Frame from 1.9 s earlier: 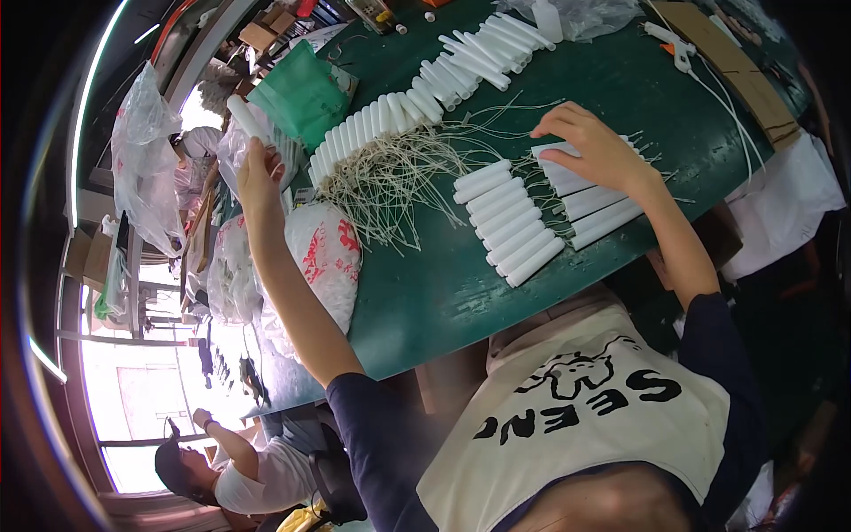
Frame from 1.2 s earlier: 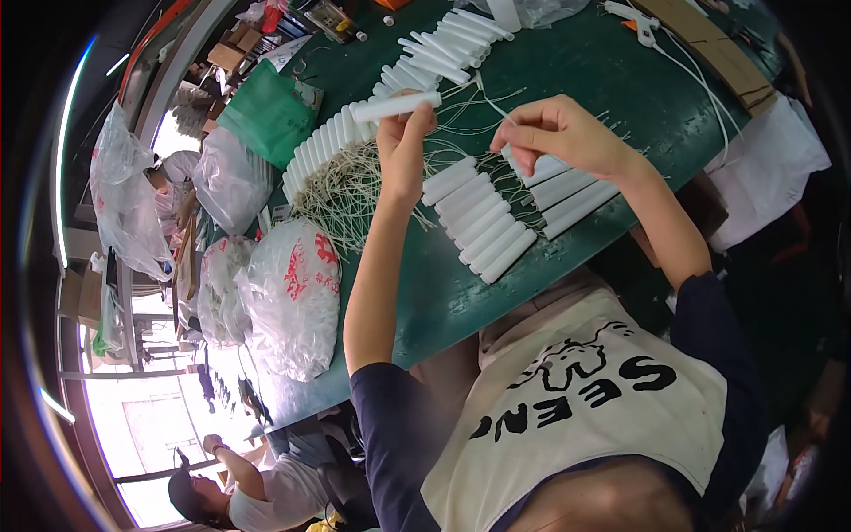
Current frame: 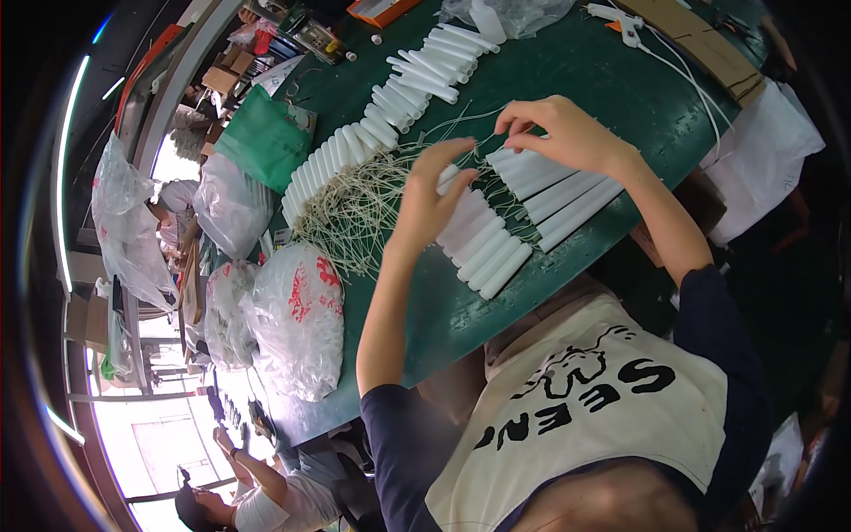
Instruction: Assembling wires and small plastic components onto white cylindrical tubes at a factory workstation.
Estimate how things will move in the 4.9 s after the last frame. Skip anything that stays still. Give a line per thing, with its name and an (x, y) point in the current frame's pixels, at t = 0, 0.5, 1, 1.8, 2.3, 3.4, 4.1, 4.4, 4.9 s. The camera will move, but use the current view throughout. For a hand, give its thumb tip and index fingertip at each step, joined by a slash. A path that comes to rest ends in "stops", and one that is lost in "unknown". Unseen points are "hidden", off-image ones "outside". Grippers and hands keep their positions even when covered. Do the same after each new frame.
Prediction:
short white tube with wires: (445, 177) (448, 187) (441, 181) (431, 189) (434, 188) hidden (444, 186) stops
long white tapered tube: hidden hidden (477, 84) (578, 100) (582, 102) (589, 116) (605, 119) (594, 118) (569, 114)
left hand: (474, 165)/(471, 147) (447, 164)/(460, 160) (444, 187)/(454, 185) (465, 141)/(471, 130) (479, 136)/(483, 124) (479, 182)/(489, 167) (462, 151)/(463, 143) (465, 151)/(466, 143) (474, 150)/(473, 138)
right hand: (513, 137)/(509, 128) (471, 82)/(468, 73) (460, 90)/(461, 82) (542, 88)/(543, 76) (539, 128)/(539, 106) (553, 134)/(540, 116) (571, 134)/(560, 117) (560, 133)/(550, 116) (531, 132)/(516, 112)

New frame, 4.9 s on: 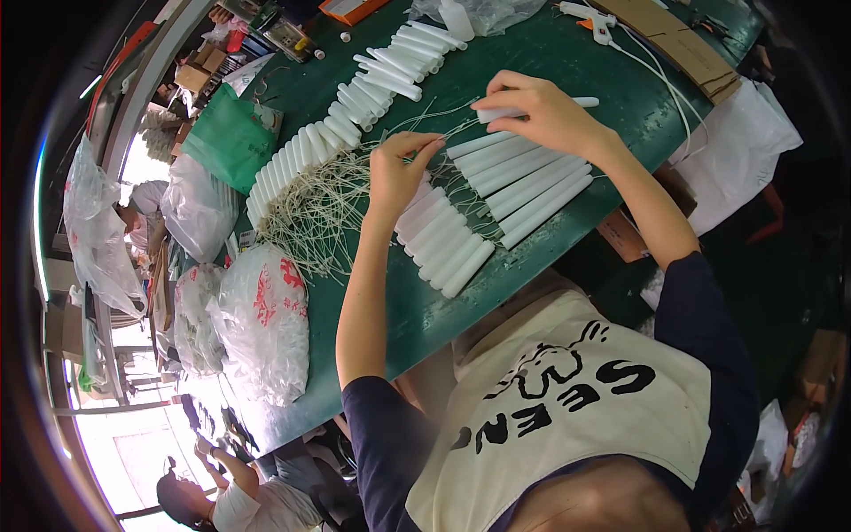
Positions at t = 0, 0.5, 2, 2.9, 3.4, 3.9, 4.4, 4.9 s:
long white tapered tube: (536, 109) (521, 120) (485, 127) (492, 134) stops
long white tapered tube: hidden hidden hidden hidden hidden (354, 107) (347, 118) (459, 129)
left hand: (438, 147)/(437, 135) (436, 149)/(443, 134) (423, 152)/(423, 143) (404, 169)/(408, 158) (389, 157)/(393, 148) (355, 123)/(364, 106) (355, 125)/(358, 111) (365, 196)/(367, 181)
right hand: (496, 128)/(481, 108) (476, 144)/(464, 124) (456, 147)/(445, 131) (467, 136)/(459, 132) (473, 142)/(472, 138) (472, 146)/(471, 141) (459, 141)/(453, 133) (451, 113)/(434, 129)

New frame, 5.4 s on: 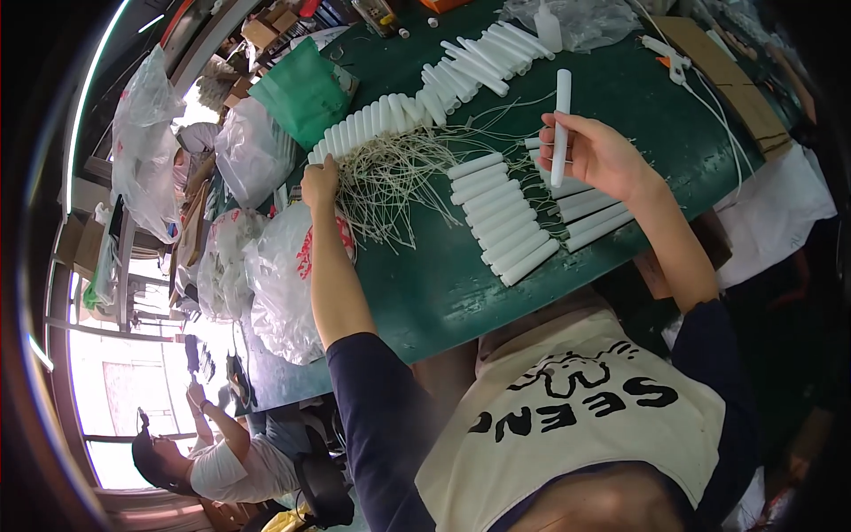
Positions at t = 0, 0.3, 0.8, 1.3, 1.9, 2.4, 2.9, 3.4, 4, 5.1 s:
long white tapered tube: (561, 126) (559, 129) (522, 129) (577, 108) (592, 94) (602, 101) (622, 117) (611, 125) (586, 139) (597, 124)
short white tube with wires: (315, 165) (296, 158) (387, 48) (403, 73) (462, 158) (468, 160) hidden hidden (479, 152) (469, 159)
left hand: (330, 155)/(322, 167) (295, 158)/(298, 169) (350, 95)/(403, 76) (418, 96)/(426, 81) (460, 156)/(455, 141) (555, 147)/(559, 133) (513, 109)/(510, 101) (519, 117)/(516, 109) (507, 141)/(507, 131) (554, 150)/(551, 127)
right hand: (561, 112)/(543, 119) (557, 116)/(540, 124) (519, 173)/(514, 174) (551, 132)/(578, 136) (587, 117)/(598, 120) (592, 117)/(599, 120) (617, 122)/(631, 124) (609, 131)/(616, 123) (586, 147)/(592, 133) (583, 141)/(582, 141)

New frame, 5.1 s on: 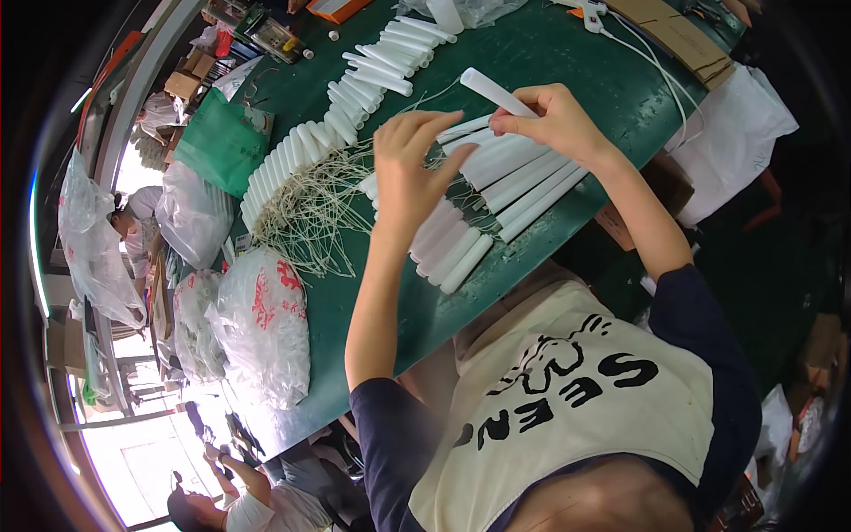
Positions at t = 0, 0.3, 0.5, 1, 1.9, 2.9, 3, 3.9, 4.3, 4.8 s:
long white tapered tube: (507, 101) (510, 108) (512, 108) (512, 123) (514, 133) (512, 134) (512, 133) (512, 135) (514, 129) (528, 119)
left hand: (466, 141)/(456, 119) (483, 143)/(477, 128) (477, 144)/(472, 132) (482, 147)/(476, 132) (475, 149)/(470, 135) (475, 149)/(471, 137) (474, 149)/(470, 136) (476, 151)/(473, 137) (478, 142)/(475, 136) (474, 145)/(472, 134)
right hand: (494, 124)/(496, 123) (489, 134)/(492, 132) (495, 138)/(494, 130) (497, 139)/(502, 130) (506, 141)/(505, 132) (505, 141)/(502, 129) (506, 140)/(503, 128) (508, 140)/(501, 128) (507, 135)/(501, 125) (512, 127)/(510, 118)

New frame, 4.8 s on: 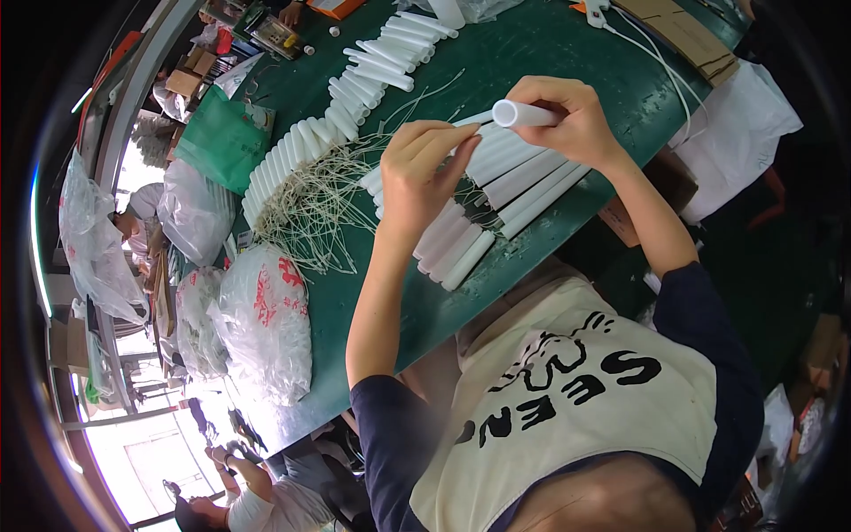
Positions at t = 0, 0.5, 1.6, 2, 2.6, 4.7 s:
long white tapered tube: (531, 116) (544, 103) (489, 123) (491, 118) (486, 125) (481, 110)
short white tube with wires: (375, 176) hidden (385, 171) (385, 173) (387, 168) (391, 160)
left hand: (476, 142)/(474, 132) (450, 131)/(451, 121) (438, 156)/(431, 144) (434, 152)/(432, 142) (428, 145)/(425, 141) (398, 153)/(391, 137)
right hand: (514, 124)/(512, 114) (540, 109)/(534, 90) (482, 135)/(475, 118) (488, 139)/(482, 127) (483, 129)/(479, 118) (469, 120)/(459, 111)

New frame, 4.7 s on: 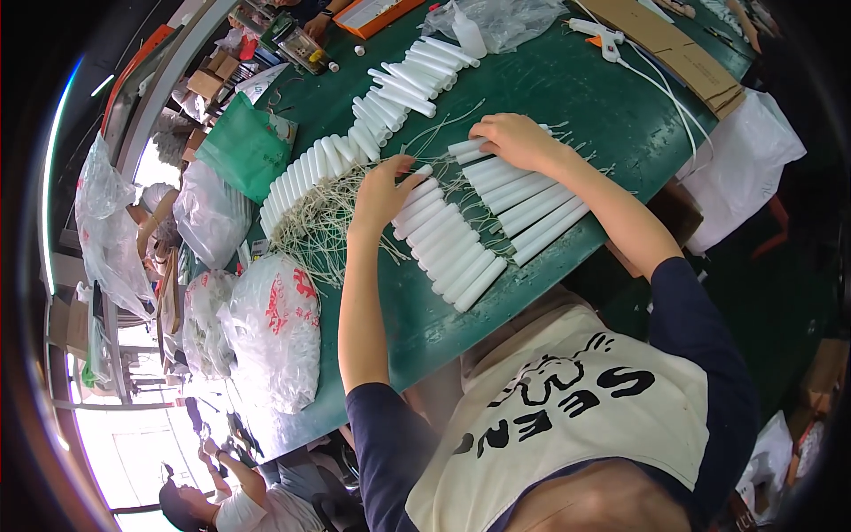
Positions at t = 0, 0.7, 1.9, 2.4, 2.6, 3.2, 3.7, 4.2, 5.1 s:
long white tapered tube: (364, 141) (367, 136) (459, 137) (487, 140) (492, 137) (492, 139) (476, 147) (480, 151) (472, 144)
short white tube with wires: hidden hidden hidden (260, 238) (260, 238) (274, 202) (228, 198) (265, 218) (199, 218)
left hand: (417, 175)/(411, 160) (377, 147)/(376, 140) (413, 172)/(403, 154) (395, 183)/(393, 176) (315, 178)/(313, 174) (288, 187)/(277, 204) (250, 192)/(246, 206) (279, 214)/(272, 229) (227, 197)/(226, 204)
right hand: (485, 147)/(476, 138) (485, 149)/(481, 143) (459, 149)/(450, 130) (487, 144)/(486, 135) (491, 141)/(489, 131) (493, 144)/(490, 132) (481, 153)/(475, 137) (482, 154)/(483, 140) (476, 151)/(482, 147)

